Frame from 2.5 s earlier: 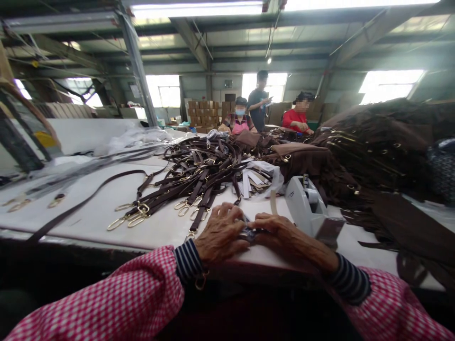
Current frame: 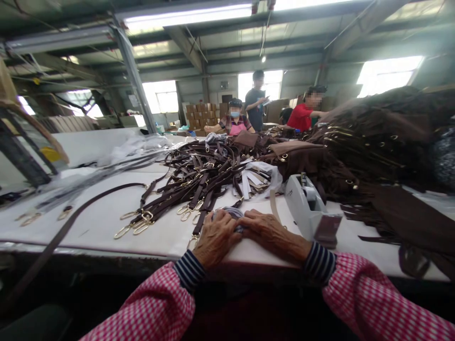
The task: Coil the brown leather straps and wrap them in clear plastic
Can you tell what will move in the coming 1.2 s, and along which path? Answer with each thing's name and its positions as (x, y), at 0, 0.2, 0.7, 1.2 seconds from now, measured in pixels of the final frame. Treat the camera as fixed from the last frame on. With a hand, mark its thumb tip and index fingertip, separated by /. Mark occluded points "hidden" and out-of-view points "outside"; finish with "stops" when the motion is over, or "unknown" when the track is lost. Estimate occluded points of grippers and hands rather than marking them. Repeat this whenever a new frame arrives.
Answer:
coiled strap in clear plastic: (233, 218) (234, 220) (237, 233) (234, 229)
left hand: (241, 234)/(237, 231) (240, 232)/(236, 231) (238, 251)/(240, 249) (243, 246)/(241, 241)
right hand: (239, 232)/(237, 229) (250, 228)/(243, 214) (255, 242)/(243, 232) (243, 242)/(242, 243)

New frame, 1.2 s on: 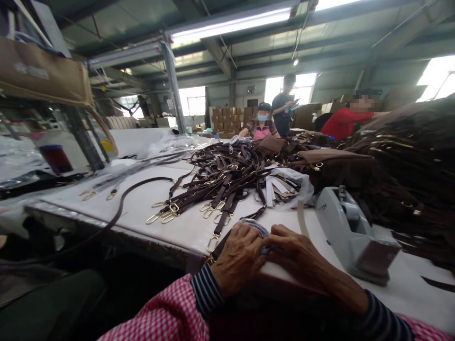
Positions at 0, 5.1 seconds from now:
coiled strap in clear plastic: (256, 235) (204, 293)
left hand: (266, 256)/(264, 250) (196, 283)/(205, 281)
right hand: (265, 252)/(264, 252) (282, 228)/(286, 237)

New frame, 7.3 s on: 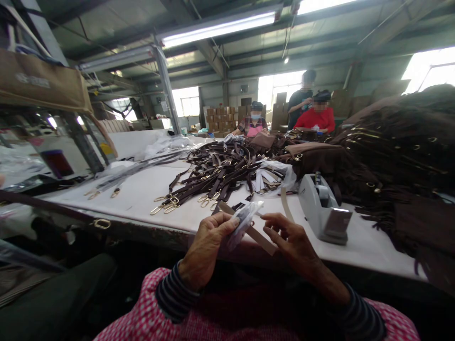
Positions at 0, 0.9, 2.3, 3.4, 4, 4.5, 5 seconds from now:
coiled strap in clear plastic: (242, 224) (254, 216) (253, 217) (247, 214) (252, 217) (253, 218) (256, 219)
left hand: (242, 218)/(242, 228) (262, 226)/(261, 228) (261, 228)/(256, 209) (260, 231)/(259, 226) (258, 229)/(257, 227) (259, 236)/(256, 226) (257, 232)/(255, 229)
right hand: (264, 227)/(260, 221) (269, 230)/(267, 238) (261, 223)/(263, 226) (260, 221)/(258, 229) (258, 237)/(258, 236) (267, 235)/(262, 237) (273, 223)/(267, 220)

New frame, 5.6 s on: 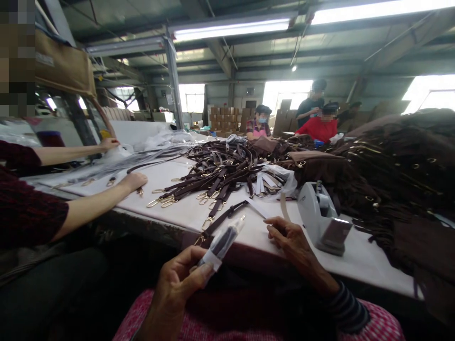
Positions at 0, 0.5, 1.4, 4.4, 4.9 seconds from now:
coiled strap in clear plastic: (223, 245) (212, 241) (201, 248) hidden (213, 243)
tan and white paper strip: (211, 260) (203, 256) (194, 247) hidden (206, 251)
tan and white paper strip: (259, 214) (254, 206) (227, 258) (266, 223) (266, 223)
left hand: (211, 262)/(213, 266) (203, 258)/(205, 265) (195, 246)/(202, 252) unknown
right hand: (268, 225)/(263, 222) (258, 209)/(255, 209) (240, 266)/(237, 270) (345, 230)/(345, 238) unknown

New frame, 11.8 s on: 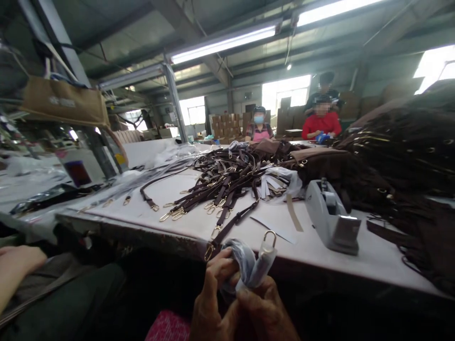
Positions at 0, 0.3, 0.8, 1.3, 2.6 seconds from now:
coiled strap in clear plastic: (243, 265) (251, 237) (247, 225) (228, 233) hidden
left hand: (239, 287)/(230, 264) (251, 254)/(243, 229) (247, 244)/(243, 226) (223, 221)/(226, 220) (271, 178)/(267, 185)
right hand: (242, 296)/(234, 287) (252, 254)/(250, 249) (242, 233)/(240, 229) (255, 234)/(247, 232) unknown

